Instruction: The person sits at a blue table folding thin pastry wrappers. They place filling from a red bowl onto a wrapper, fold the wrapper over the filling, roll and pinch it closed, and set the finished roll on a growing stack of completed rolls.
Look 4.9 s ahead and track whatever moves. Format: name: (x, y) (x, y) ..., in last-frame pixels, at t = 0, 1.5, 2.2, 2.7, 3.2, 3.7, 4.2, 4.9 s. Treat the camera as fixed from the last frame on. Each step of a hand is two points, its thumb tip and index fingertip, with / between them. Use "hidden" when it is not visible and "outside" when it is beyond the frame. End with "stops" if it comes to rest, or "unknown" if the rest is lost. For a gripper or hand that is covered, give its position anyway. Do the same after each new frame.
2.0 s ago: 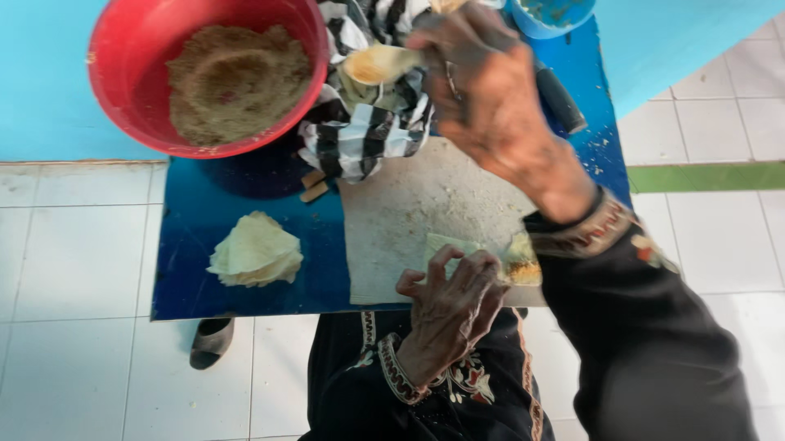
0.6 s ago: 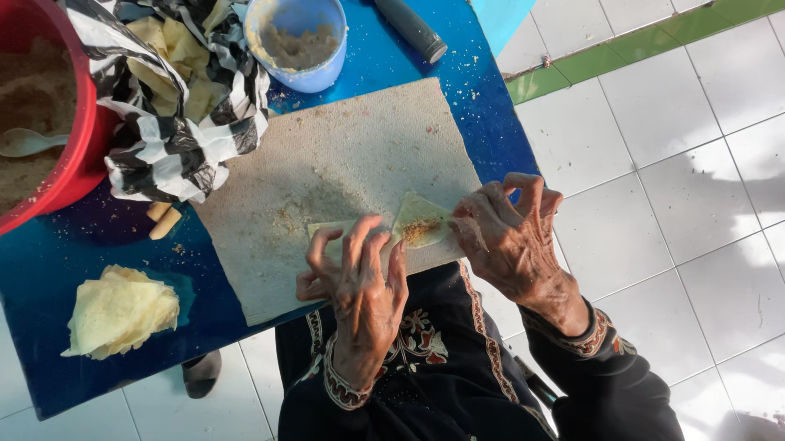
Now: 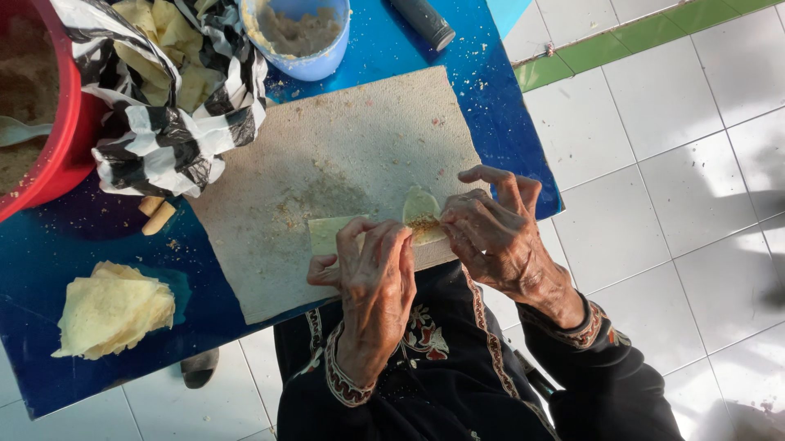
pastry wrapper with filling: (423, 218) (420, 204) (420, 201) (423, 206) (419, 200) (418, 199) (415, 200) (409, 195)
left hand: (409, 243)/(406, 232) (413, 235)/(416, 217) (418, 231)/(420, 206) (418, 229)/(419, 205) (414, 225)/(411, 202) (412, 219)/(405, 202) (394, 215)/(402, 198) (390, 219)/(370, 185)
right hand: (448, 234)/(451, 219) (436, 231)/(427, 209) (437, 228)/(430, 210) (428, 219)/(427, 200) (431, 225)/(427, 205) (423, 227)/(423, 194) (424, 210)/(419, 182) (414, 206)/(410, 170)

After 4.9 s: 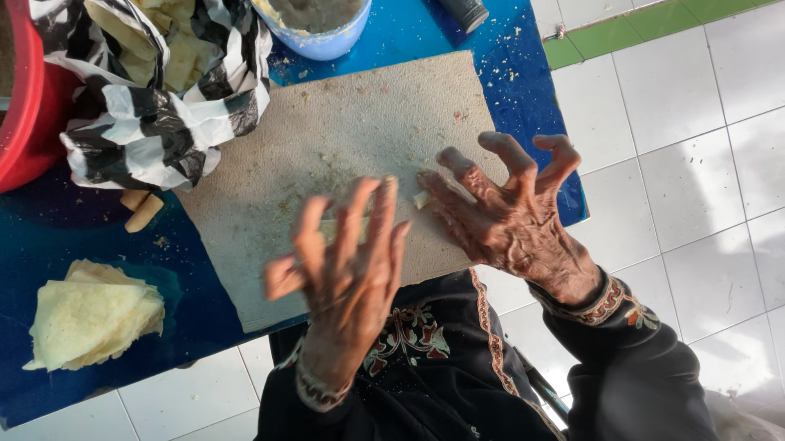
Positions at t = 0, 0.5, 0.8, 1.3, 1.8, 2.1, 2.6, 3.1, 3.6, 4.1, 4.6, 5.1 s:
pastry wrapper with filling: (424, 200) (427, 196) (428, 178) (436, 172) (433, 164) (391, 247) (350, 282) (324, 288) (297, 303) (294, 309) (301, 312) (317, 315)
left hand: (401, 222)/(382, 186) (303, 267)/(267, 242) (284, 264)/(256, 241) (288, 261)/(256, 238) (295, 262)/(259, 238) (390, 289)/(351, 247) (333, 295)/(313, 280) (306, 309)/(291, 298) (286, 330)/(260, 318) (280, 341)/(247, 332) (282, 345)/(255, 331) (293, 345)/(264, 331)
right hand: (427, 210)/(426, 172) (425, 214)/(425, 177) (424, 192)/(428, 167) (429, 185)/(436, 161) (429, 181)/(433, 157) (391, 261)/(390, 244) (343, 318)/(339, 296) (321, 334)/(297, 329) (282, 357)/(265, 338) (278, 364)/(257, 333) (283, 361)/(260, 330) (299, 363)/(284, 336)

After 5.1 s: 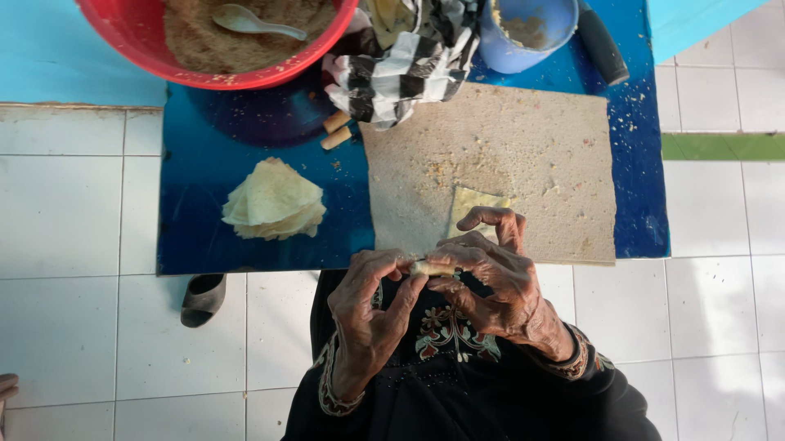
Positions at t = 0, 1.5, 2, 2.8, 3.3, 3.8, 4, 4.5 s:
pastry wrapper with filling: (432, 267) (316, 127) stops
plain thin pastry wrapper: (476, 213) (476, 213) (477, 217) (460, 238) (445, 210) (442, 206) stops
left hand: (424, 276)/(406, 256) (324, 239)/(291, 228) (476, 247)/(460, 193) (440, 232)/(442, 198) (435, 198)/(437, 170) (430, 196)/(431, 176) (433, 198)/(431, 173) (438, 202)/(428, 173)
right hand: (433, 288)/(434, 259) (472, 198)/(466, 173) (495, 235)/(501, 218) (488, 237)/(482, 210) (526, 104)/(538, 52) (509, 85)/(507, 36) (512, 84)/(512, 42) (515, 92)/(504, 45)

